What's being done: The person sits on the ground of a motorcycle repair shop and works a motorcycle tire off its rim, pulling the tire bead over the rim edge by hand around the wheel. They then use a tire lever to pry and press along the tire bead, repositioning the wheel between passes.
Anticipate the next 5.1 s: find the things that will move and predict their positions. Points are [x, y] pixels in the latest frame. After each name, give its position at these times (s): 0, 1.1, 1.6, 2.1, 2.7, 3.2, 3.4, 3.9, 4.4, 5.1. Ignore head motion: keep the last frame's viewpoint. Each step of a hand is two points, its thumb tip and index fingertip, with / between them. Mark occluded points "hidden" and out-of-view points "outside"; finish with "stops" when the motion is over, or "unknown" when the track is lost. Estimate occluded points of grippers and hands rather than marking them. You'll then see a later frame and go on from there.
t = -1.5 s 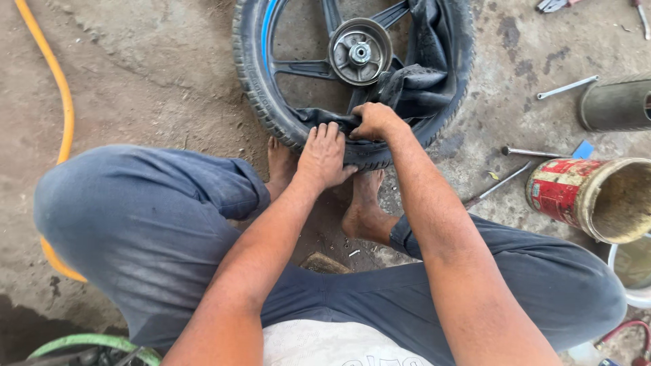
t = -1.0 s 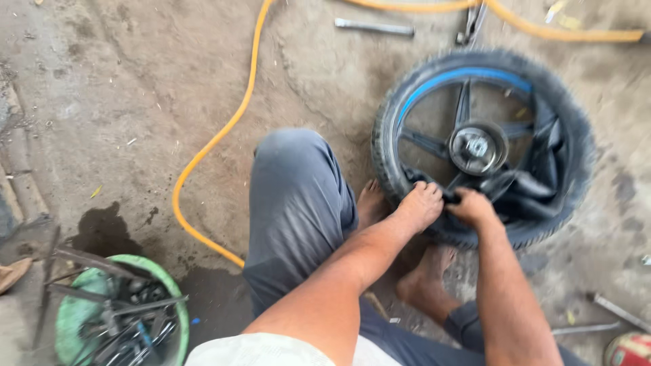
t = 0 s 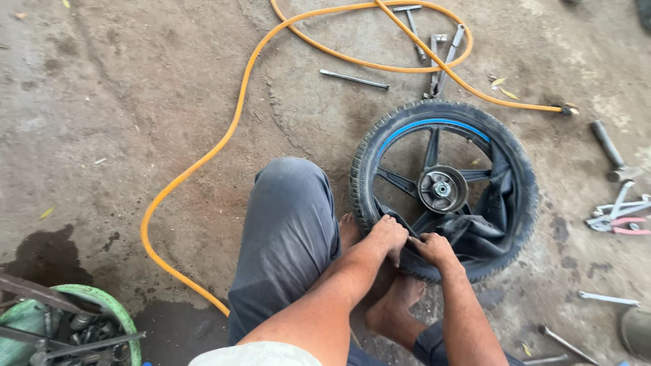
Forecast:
black rubber inner tube: [481, 230] [478, 229] [477, 231] [478, 228] [479, 231] [461, 243] [447, 244] [433, 252] [429, 242] [429, 250]
left hand: [394, 267]/[399, 241] [380, 203]/[376, 193] [373, 211]/[374, 202] [382, 223]/[382, 218] [376, 240]/[383, 231] [378, 201]/[378, 189] [424, 215]/[410, 204] [413, 232]/[414, 214] [413, 226]/[411, 213] [409, 234]/[406, 217]
right hand: [408, 237]/[417, 241] [362, 240]/[388, 232] [366, 243]/[383, 236] [367, 245]/[385, 232] [370, 260]/[388, 236] [395, 214]/[403, 217] [458, 240]/[454, 248] [448, 257]/[452, 264] [435, 251]/[429, 255] [453, 251]/[458, 257]

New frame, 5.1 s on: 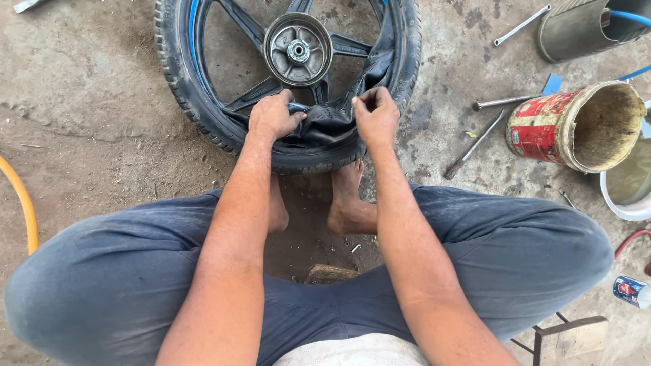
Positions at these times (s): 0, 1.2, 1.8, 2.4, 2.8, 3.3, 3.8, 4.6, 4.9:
black rubber inner tube: [334, 117] [239, 91] [240, 93] [245, 83] [250, 91] [247, 86] [241, 91] stops
left hand: [304, 117]/[290, 100] [282, 138]/[283, 133] [290, 140]/[290, 131] [308, 134]/[297, 129] [313, 144]/[301, 140] [312, 143]/[296, 149] [302, 153]/[293, 154] [304, 181]/[306, 134] [301, 181]/[303, 153]
right hand: [353, 100]/[361, 102] [305, 124]/[315, 119] [307, 130]/[314, 114] [313, 129]/[316, 121] [312, 128]/[316, 118] [305, 121]/[312, 110] [302, 143]/[312, 138] [323, 137]/[332, 121] [332, 181]/[334, 146]

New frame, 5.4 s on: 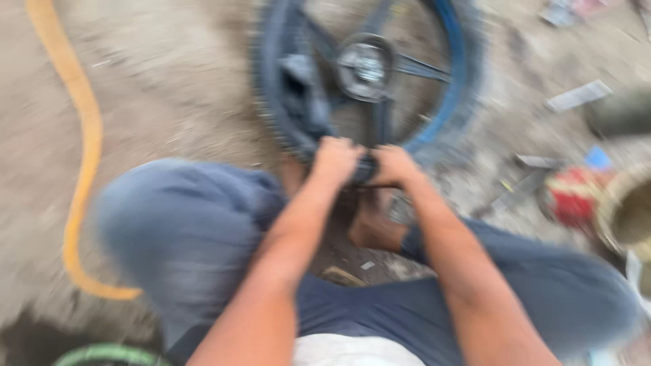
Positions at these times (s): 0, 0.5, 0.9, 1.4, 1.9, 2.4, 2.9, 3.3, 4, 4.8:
motorcycle wheel with black tire and blue rim stripe: [366, 67] [372, 60] [374, 62] [356, 81] [379, 59] [374, 64] stops
black rubber inner tube: [304, 91] [309, 74] [322, 76] [326, 93] [330, 83] [326, 94] [322, 109] [324, 113] [320, 110] [329, 115]
left hand: [354, 160]/[357, 153] [369, 153]/[364, 146] [373, 157]/[377, 147] [365, 160]/[371, 144] [376, 167]/[379, 157] [386, 149]/[386, 134] [334, 149]/[336, 134] [336, 150]/[338, 145] [338, 142]/[338, 140] [355, 155]/[350, 143]
right hand: [364, 186]/[373, 157] [399, 178]/[398, 148] [404, 176]/[402, 153] [358, 168]/[360, 149] [388, 166]/[385, 147] [404, 134]/[416, 132] [346, 123]/[354, 117] [346, 133]/[354, 125] [345, 129]/[354, 118] [351, 135]/[360, 128]

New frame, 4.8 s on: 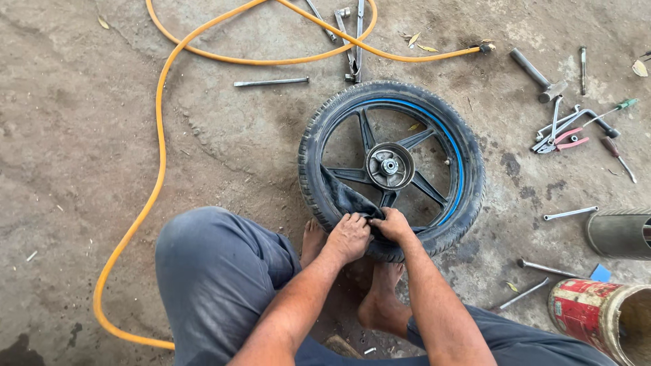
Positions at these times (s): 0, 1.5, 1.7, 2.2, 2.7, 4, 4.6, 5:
motorcycle wheel with black tire and blue rim stripe: [391, 168] [389, 168] [389, 168] [388, 167] [390, 166] [421, 172] [401, 170] [389, 168]
black rubber inner tube: [351, 200] [335, 200] [329, 192] [332, 194] [332, 193] hidden hidden hidden
left hand: [370, 238]/[366, 227] [364, 216]/[359, 215] [357, 201]/[353, 203] [363, 233]/[377, 208] [380, 226]/[378, 221] unknown
right hand: [368, 220]/[376, 216] [359, 231]/[361, 232] [360, 232]/[363, 233] [363, 223]/[366, 218] [375, 237]/[380, 226] [382, 252]/[391, 234] unknown

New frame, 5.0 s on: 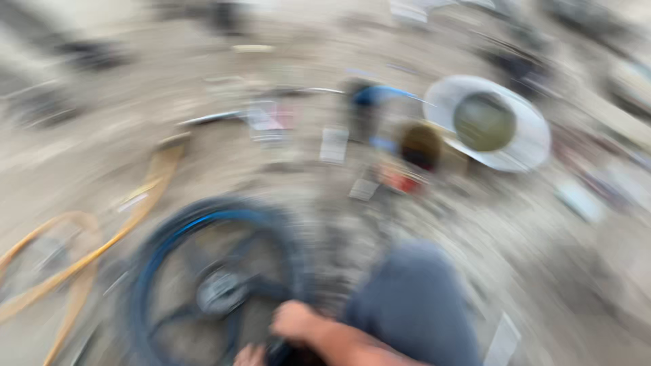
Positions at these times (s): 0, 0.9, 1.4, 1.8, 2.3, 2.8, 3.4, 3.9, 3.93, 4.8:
right hand: [292, 343]/[279, 330] [293, 339]/[279, 326] [301, 347]/[275, 323] [304, 348]/[279, 327] [300, 346]/[284, 327] outside/[250, 347] outside/[266, 342] outside/[256, 358] outside/[252, 359] outside/[271, 344]

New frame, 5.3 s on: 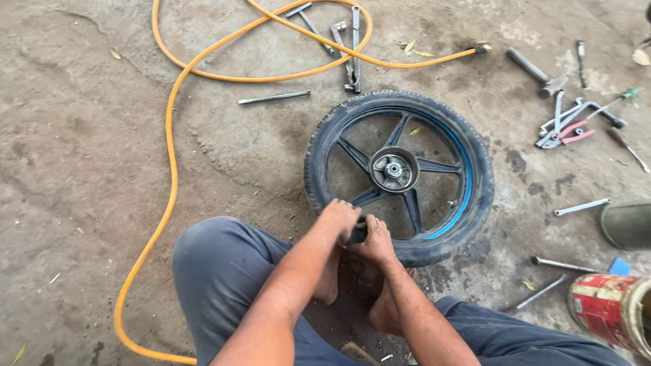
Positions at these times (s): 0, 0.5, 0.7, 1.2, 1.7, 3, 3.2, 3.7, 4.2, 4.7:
left hand: [343, 241]/[354, 215] [350, 259]/[370, 228] [350, 255]/[362, 242] [358, 231]/[355, 223] [358, 269]/[371, 230] [391, 259]/[391, 231] [366, 259]/[373, 223] [345, 259]/[357, 240] [360, 263]/[368, 231] [342, 247]/[354, 215]
right hand: [346, 250]/[362, 222] [368, 258]/[379, 237] [366, 264]/[376, 240] [355, 246]/[365, 231] [376, 242]/[384, 239] [411, 216]/[420, 220] [391, 227]/[401, 223] [359, 261]/[373, 238] [376, 232]/[379, 234] [375, 226]/[388, 227]

